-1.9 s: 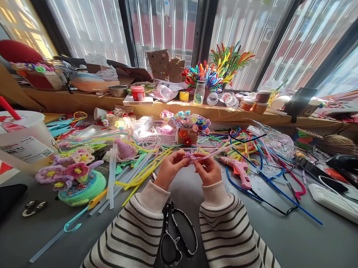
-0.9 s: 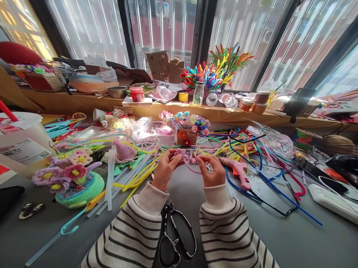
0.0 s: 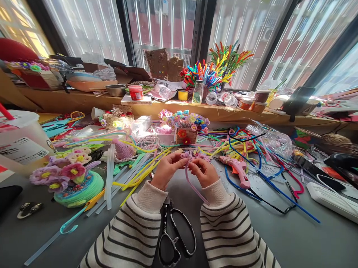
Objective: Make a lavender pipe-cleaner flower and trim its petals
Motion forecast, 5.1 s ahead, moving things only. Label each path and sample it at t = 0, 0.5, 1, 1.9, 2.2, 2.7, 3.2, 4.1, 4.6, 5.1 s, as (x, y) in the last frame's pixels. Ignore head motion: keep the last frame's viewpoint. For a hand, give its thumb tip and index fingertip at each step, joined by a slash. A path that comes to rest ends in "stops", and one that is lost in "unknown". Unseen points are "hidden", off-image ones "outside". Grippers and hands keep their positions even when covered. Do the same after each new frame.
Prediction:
lavender pipe-cleaner flower: (187, 156) (178, 151) (186, 157) (188, 157) (189, 158) (188, 157) (188, 156) (190, 156) (187, 158) (188, 158)
left hand: (188, 161)/(188, 157) (179, 153)/(178, 150) (184, 157)/(182, 156) (188, 160)/(185, 161) (189, 161)/(187, 159) (188, 159)/(186, 157) (188, 157)/(185, 159) (191, 163)/(191, 158) (191, 161)/(190, 160) (190, 160)/(189, 162)
right hand: (190, 164)/(189, 167) (191, 161)/(188, 163) (193, 166)/(190, 162) (192, 165)/(190, 166) (191, 162)/(192, 166) (190, 163)/(189, 165) (190, 164)/(190, 164) (194, 162)/(194, 162) (190, 166)/(191, 167) (191, 163)/(192, 164)

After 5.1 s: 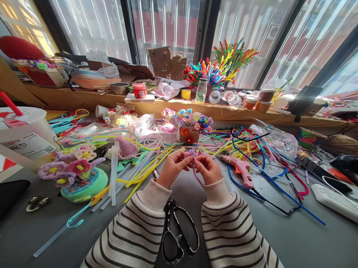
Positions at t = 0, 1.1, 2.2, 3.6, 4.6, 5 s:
right hand: (194, 161)/(195, 162) (198, 157)/(198, 161) (199, 156)/(198, 162) stops

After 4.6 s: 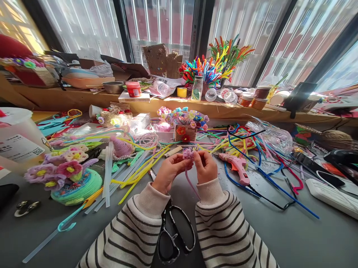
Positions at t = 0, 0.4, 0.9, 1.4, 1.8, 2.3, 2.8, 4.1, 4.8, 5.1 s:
left hand: (192, 161)/(189, 158) (192, 160)/(191, 158) (194, 162)/(194, 158) (188, 157)/(189, 157) (188, 156)/(190, 154) (185, 154)/(186, 154) (186, 156)/(186, 156) (186, 156)/(187, 155) (185, 155)/(186, 156) (184, 155)/(186, 154)
right hand: (196, 153)/(194, 158) (195, 153)/(194, 158) (200, 152)/(199, 159) (189, 159)/(193, 159) (192, 158)/(192, 161) (187, 162)/(188, 163) (188, 162)/(189, 163) (183, 164)/(183, 167) (185, 162)/(182, 167) (185, 161)/(183, 166)

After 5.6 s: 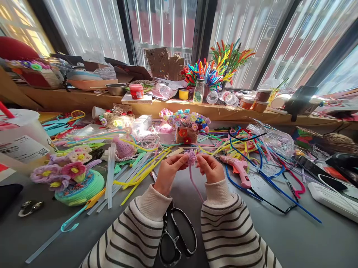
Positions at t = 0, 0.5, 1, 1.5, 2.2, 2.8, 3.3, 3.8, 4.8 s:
lavender pipe-cleaner flower: (192, 157) (197, 153) (190, 155) (190, 159) (186, 157) (180, 153) (184, 155) (180, 149) (185, 153)
small silver scissors: hidden hidden hidden hidden (206, 163) (202, 167) (199, 171) (195, 167) (189, 167)
left hand: (187, 157)/(189, 157) (175, 149)/(180, 156) (185, 156)/(187, 154) (194, 162)/(194, 161) (190, 158)/(190, 159) (184, 153)/(184, 154) (188, 158)/(187, 150) (184, 150)/(180, 144) (187, 151)/(184, 151)
right hand: (198, 157)/(195, 160) (206, 155)/(206, 153) (194, 161)/(198, 157) (196, 158)/(194, 162) (209, 162)/(210, 165) unknown

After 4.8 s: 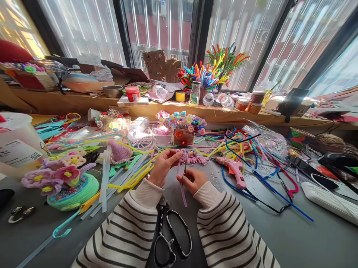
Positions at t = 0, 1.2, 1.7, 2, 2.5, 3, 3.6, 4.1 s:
right hand: (176, 176)/(185, 184) (180, 172)/(188, 185) (177, 176)/(186, 187) (177, 177)/(187, 187) (178, 175)/(185, 187) (178, 174)/(184, 185) (182, 170)/(185, 185) (176, 177)/(177, 189)

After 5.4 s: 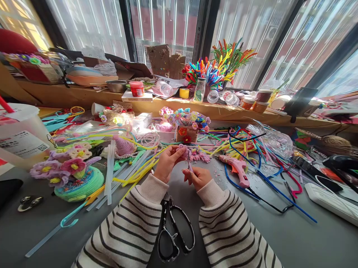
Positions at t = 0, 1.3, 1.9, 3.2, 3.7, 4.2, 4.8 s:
lavender pipe-cleaner flower: (184, 150) (184, 149) (178, 147) (202, 157) (193, 157) (188, 156) (187, 152)
small silver scissors: (189, 166) (188, 167) (194, 165) (214, 161) (208, 161) (190, 166) (190, 167)
left hand: (185, 149)/(184, 148) (185, 149)/(178, 145) (180, 146)/(173, 143) (192, 154)/(197, 155) (191, 155)/(189, 157) (188, 153)/(184, 156) (186, 151)/(183, 155)
right hand: (182, 168)/(184, 182) (180, 172)/(183, 183) (189, 166)/(186, 177) (210, 156)/(206, 156) (199, 158)/(194, 166) (185, 172)/(181, 181) (183, 171)/(184, 184)

